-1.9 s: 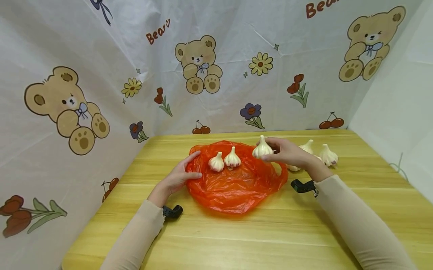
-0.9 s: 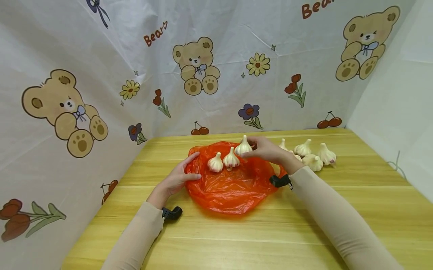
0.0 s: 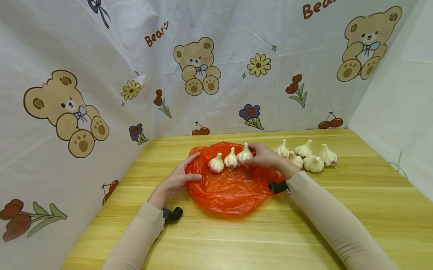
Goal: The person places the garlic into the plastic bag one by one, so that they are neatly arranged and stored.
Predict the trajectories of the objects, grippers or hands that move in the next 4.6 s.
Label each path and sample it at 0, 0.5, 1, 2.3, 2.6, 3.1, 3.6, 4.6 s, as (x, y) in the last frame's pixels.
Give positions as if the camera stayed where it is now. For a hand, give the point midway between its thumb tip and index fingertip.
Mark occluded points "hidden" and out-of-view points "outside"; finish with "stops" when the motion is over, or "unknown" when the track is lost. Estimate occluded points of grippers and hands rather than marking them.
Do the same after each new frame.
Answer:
right hand: (245, 159) (248, 159) (249, 161) (253, 148) (259, 149) (273, 148) (295, 143) (327, 140)

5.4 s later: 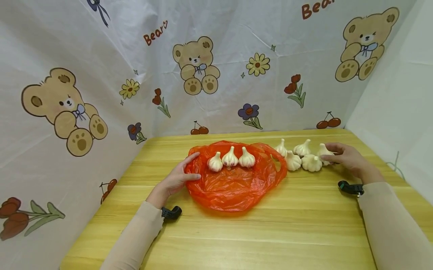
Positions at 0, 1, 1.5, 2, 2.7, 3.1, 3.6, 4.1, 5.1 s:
white garlic bulb: (325, 155) (326, 153) (325, 146) (318, 140) (301, 138) (290, 139) (274, 142) (261, 145) (234, 157)
right hand: (327, 152) (328, 152) (326, 145) (319, 141) (301, 137) (290, 140) (275, 144) (261, 146) (238, 158)

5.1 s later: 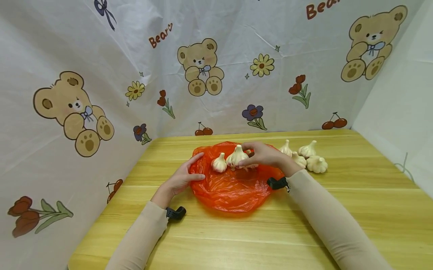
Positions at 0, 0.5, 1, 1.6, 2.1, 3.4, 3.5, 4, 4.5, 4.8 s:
white garlic bulb: (237, 157) (229, 159) (221, 165) (218, 171) (218, 176) stops
right hand: (242, 159) (231, 161) (222, 168) (220, 173) (222, 176) (228, 167) (228, 165) (237, 161) (247, 158) (260, 157)

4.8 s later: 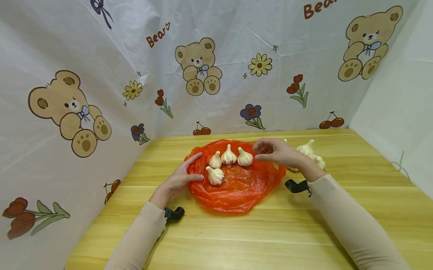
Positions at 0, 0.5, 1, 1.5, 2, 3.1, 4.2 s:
white garlic bulb: (319, 162) (319, 162) (319, 162) (319, 162) (313, 163) (313, 164) (313, 154)
right hand: (258, 156) (279, 151) (298, 148) (317, 154) (319, 160) (319, 164) (318, 153)

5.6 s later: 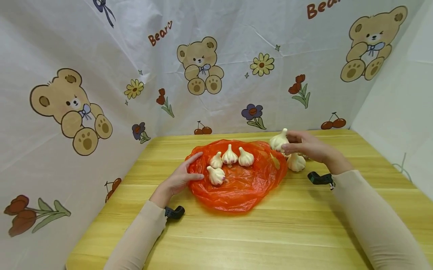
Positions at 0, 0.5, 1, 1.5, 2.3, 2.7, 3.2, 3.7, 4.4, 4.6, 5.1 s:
white garlic bulb: (279, 142) (260, 146) (245, 151) (237, 156) (232, 162) (230, 165) stops
right hand: (284, 144) (266, 149) (251, 149) (241, 155) (235, 163) (233, 164) (233, 166) (233, 168) (234, 164) (235, 162) (239, 159)

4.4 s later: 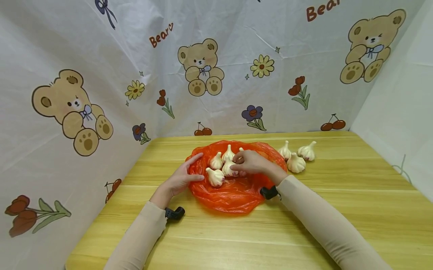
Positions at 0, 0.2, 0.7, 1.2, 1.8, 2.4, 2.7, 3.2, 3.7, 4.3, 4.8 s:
right hand: (234, 165) (235, 163) (240, 160) (249, 154) (261, 150) (278, 149) (288, 148) (297, 150) (298, 160) (299, 166) (299, 166)

